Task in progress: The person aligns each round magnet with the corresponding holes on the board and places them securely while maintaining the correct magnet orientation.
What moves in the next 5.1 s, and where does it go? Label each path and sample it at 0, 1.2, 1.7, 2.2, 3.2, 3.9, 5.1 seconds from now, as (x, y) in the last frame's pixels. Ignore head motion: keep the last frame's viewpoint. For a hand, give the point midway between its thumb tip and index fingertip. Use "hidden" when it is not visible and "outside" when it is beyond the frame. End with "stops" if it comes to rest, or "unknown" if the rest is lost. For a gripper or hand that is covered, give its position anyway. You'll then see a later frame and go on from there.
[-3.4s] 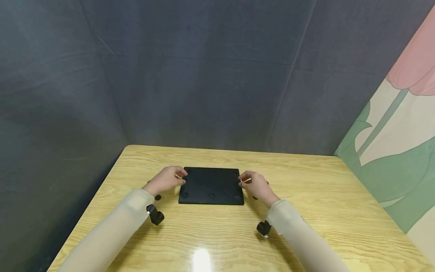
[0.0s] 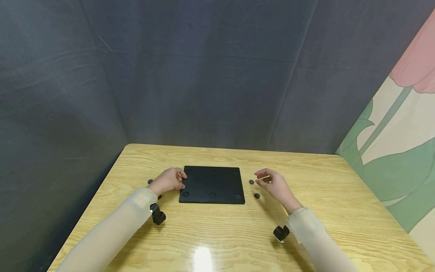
right hand: (261, 178) (261, 193) (262, 196) (262, 196) (262, 196) (262, 196) (263, 192)

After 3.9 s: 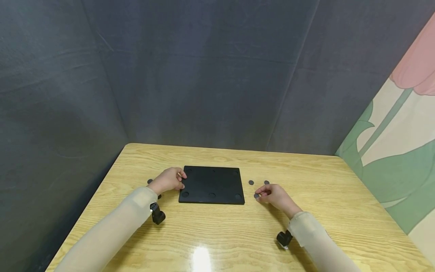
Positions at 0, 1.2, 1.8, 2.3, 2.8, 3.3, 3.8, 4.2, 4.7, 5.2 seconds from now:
small round dark gray magnet: (257, 196) (257, 192) (249, 184) (245, 183) (242, 185) (240, 190) (239, 193) stops
right hand: (262, 197) (263, 193) (255, 186) (250, 184) (248, 186) (246, 192) (244, 194) stops

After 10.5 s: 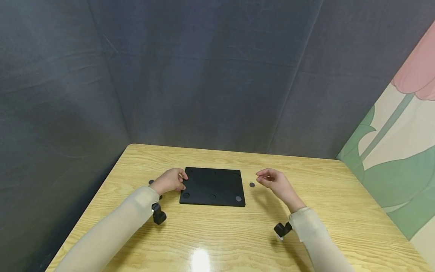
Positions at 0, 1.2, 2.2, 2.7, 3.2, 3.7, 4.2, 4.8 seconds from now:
right hand: (263, 178) (258, 179) (257, 184) (257, 185) (257, 186) (257, 185) (256, 183) (253, 179)

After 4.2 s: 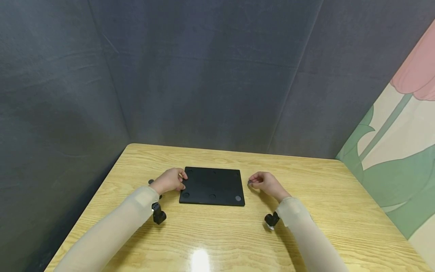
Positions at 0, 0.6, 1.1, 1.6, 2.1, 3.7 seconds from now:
small round dark gray magnet: (250, 183) (248, 178) (245, 176) (243, 174) (240, 173) (236, 173)
right hand: (256, 183) (253, 179) (250, 176) (247, 174) (245, 172) (240, 173)

